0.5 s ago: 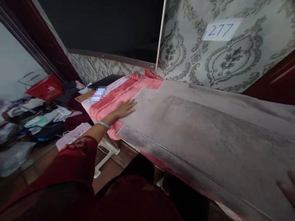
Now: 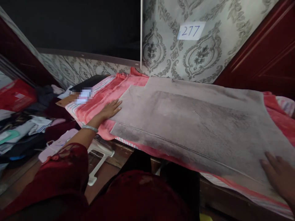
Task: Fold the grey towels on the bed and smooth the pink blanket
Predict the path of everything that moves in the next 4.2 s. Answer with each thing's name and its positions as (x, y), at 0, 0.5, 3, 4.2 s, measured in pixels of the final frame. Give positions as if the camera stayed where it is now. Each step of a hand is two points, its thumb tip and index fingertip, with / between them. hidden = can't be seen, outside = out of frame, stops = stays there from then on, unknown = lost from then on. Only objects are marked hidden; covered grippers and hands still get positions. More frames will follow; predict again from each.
grey towel with a banded end: (189, 129) (186, 126) (183, 120) (186, 122)
left hand: (121, 108)/(122, 101) (114, 106)/(113, 102) (164, 95)/(162, 96) (156, 106)/(157, 102)

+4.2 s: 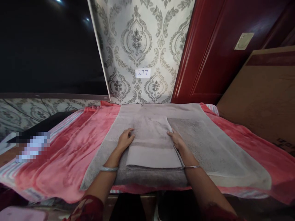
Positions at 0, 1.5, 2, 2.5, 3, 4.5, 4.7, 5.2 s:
left hand: (133, 135)/(134, 130) (140, 142)/(135, 128) (145, 148)/(142, 135) (151, 156)/(150, 143) (148, 144)/(150, 137) (143, 124)/(141, 119) (138, 123)/(136, 118) (138, 143)/(135, 139)

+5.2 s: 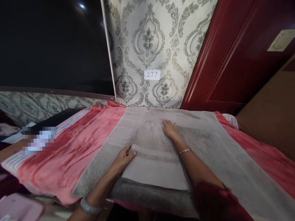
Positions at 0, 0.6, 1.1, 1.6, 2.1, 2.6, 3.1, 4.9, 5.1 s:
grey towel with a banded end: (164, 152) (162, 154) (154, 146) (131, 149) (135, 147) (135, 147) (136, 147) (118, 148) (117, 148)
left hand: (139, 152)/(137, 146) (138, 158)/(138, 149) (127, 153)/(128, 144) (92, 150)/(92, 147) (125, 152)/(127, 140) (138, 159)/(138, 146) (138, 159)/(138, 146) (107, 135)/(106, 136) (106, 138)/(104, 138)
right hand: (164, 127)/(163, 121) (163, 128)/(162, 124) (158, 117)/(158, 114) (127, 121)/(130, 118) (153, 130)/(154, 123) (188, 150)/(190, 148) (184, 149)/(182, 146) (143, 139)/(142, 133) (142, 139)/(142, 134)

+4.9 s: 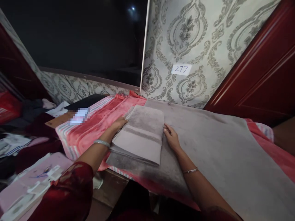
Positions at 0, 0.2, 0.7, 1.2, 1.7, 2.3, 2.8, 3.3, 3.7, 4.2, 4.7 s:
left hand: (131, 120)/(130, 121) (130, 122)/(128, 122) (128, 123)/(128, 120) (146, 118)/(146, 113) (145, 114)/(145, 109) (144, 114)/(142, 110) (142, 128)/(144, 120) (124, 133)/(125, 128) (119, 129)/(118, 126) (126, 118)/(123, 119) (133, 113)/(131, 111)
right hand: (164, 130)/(163, 124) (163, 130)/(162, 125) (157, 132)/(156, 124) (139, 144)/(137, 133) (149, 116)/(148, 109) (148, 118)/(149, 113) (149, 137)/(147, 129) (160, 147)/(157, 137) (162, 146)/(160, 132) (162, 133)/(164, 125) (158, 125)/(158, 123)

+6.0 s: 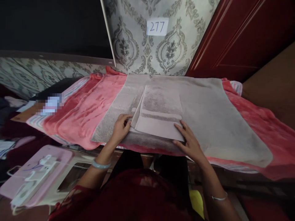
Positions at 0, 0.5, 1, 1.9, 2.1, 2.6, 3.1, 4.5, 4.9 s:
left hand: (130, 122)/(133, 117) (130, 132)/(134, 122) (129, 129)/(133, 121) (127, 128)/(132, 117) (125, 128)/(134, 117) (125, 129)/(133, 117) (135, 121)/(139, 111) (134, 127)/(141, 118) (135, 106)/(141, 98)
right hand: (174, 138)/(176, 124) (177, 137)/(175, 125) (181, 139)/(179, 126) (183, 138)/(181, 124) (182, 139)/(178, 122) (182, 139)/(178, 123) (174, 130)/(171, 120) (186, 131)/(173, 122) (192, 111)/(185, 107)

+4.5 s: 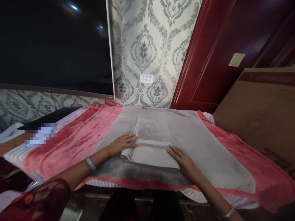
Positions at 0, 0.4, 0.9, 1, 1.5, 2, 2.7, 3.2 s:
grey towel with a banded end: (151, 140) (157, 139) (152, 133) (149, 134) (149, 139) stops
left hand: (130, 156)/(138, 147) (134, 135)/(139, 128) (136, 99)/(137, 101) (134, 106)/(135, 109) (128, 131)/(128, 127) (126, 159)/(128, 148) (122, 159)/(126, 148) (136, 163)/(138, 152)
right hand: (180, 159)/(167, 150) (180, 138)/(174, 135) (174, 104)/(174, 107) (169, 114)/(168, 117) (173, 142)/(171, 138) (176, 164)/(174, 153) stops

